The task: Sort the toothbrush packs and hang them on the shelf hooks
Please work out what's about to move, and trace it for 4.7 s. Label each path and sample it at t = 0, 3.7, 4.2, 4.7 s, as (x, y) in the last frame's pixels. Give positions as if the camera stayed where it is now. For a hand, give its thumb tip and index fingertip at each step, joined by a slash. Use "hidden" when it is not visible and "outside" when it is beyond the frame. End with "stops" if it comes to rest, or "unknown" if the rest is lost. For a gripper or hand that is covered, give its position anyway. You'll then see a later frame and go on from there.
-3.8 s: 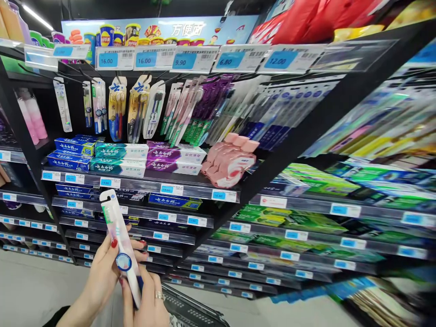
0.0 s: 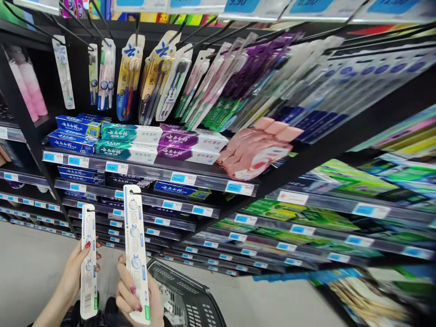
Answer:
white and blue toothbrush pack: (89, 262) hidden hidden (65, 249)
white and blue toothbrush pack: (106, 74) (75, 67) outside (79, 231)
right hand: (136, 262)/(121, 261) (91, 74)/(94, 77) (70, 75)/(74, 76) (100, 205)/(87, 202)

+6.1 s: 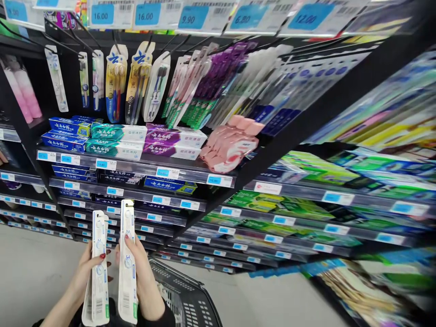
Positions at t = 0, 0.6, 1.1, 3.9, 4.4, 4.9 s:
white and blue toothbrush pack: (99, 268) (98, 271) (96, 266) hidden hidden (45, 259)
white and blue toothbrush pack: (127, 262) (105, 267) (102, 260) hidden hidden hidden
white and blue toothbrush pack: (98, 81) (98, 81) (98, 81) (76, 95) (62, 199) (55, 233)
left hand: (104, 254)/(100, 237) (98, 248)/(109, 242) (101, 248)/(99, 230) unknown
right hand: (123, 236)/(121, 233) (104, 240)/(102, 234) (106, 236)/(107, 228) (70, 101)/(73, 100) (74, 193)/(54, 206) (66, 224)/(50, 223)

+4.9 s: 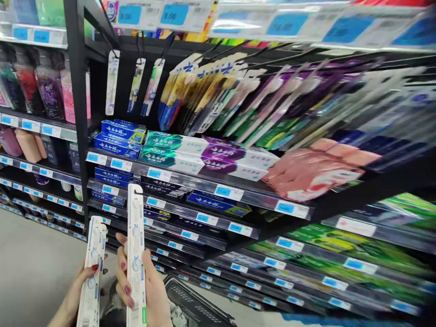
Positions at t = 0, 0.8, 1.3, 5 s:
white and blue toothbrush pack: (136, 256) (132, 230) (124, 262) hidden
white and blue toothbrush pack: (152, 87) (152, 87) (152, 87) (149, 228)
left hand: (96, 264)/(97, 253) (98, 262)/(98, 250) (104, 258)/(109, 249) unknown
right hand: (143, 245)/(120, 240) (138, 251)/(142, 233) (124, 250)/(117, 245) (152, 220)/(141, 210)

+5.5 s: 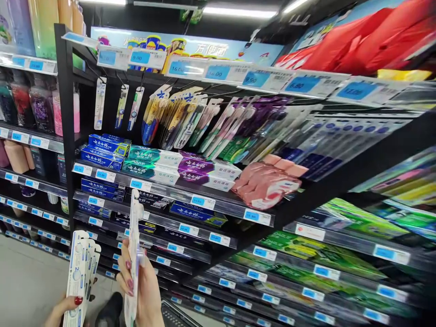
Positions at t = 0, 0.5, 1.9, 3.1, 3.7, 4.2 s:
white and blue toothbrush pack: hidden (77, 282) (60, 295) (57, 284) (52, 281) (52, 281)
white and blue toothbrush pack: (133, 259) (122, 252) (101, 276) (102, 280) (116, 283) (99, 277)
right hand: (138, 249)/(125, 242) (128, 253)/(124, 243) (103, 262)/(102, 263) (105, 265)/(102, 266) (112, 265)/(112, 272) (108, 259)/(106, 270)

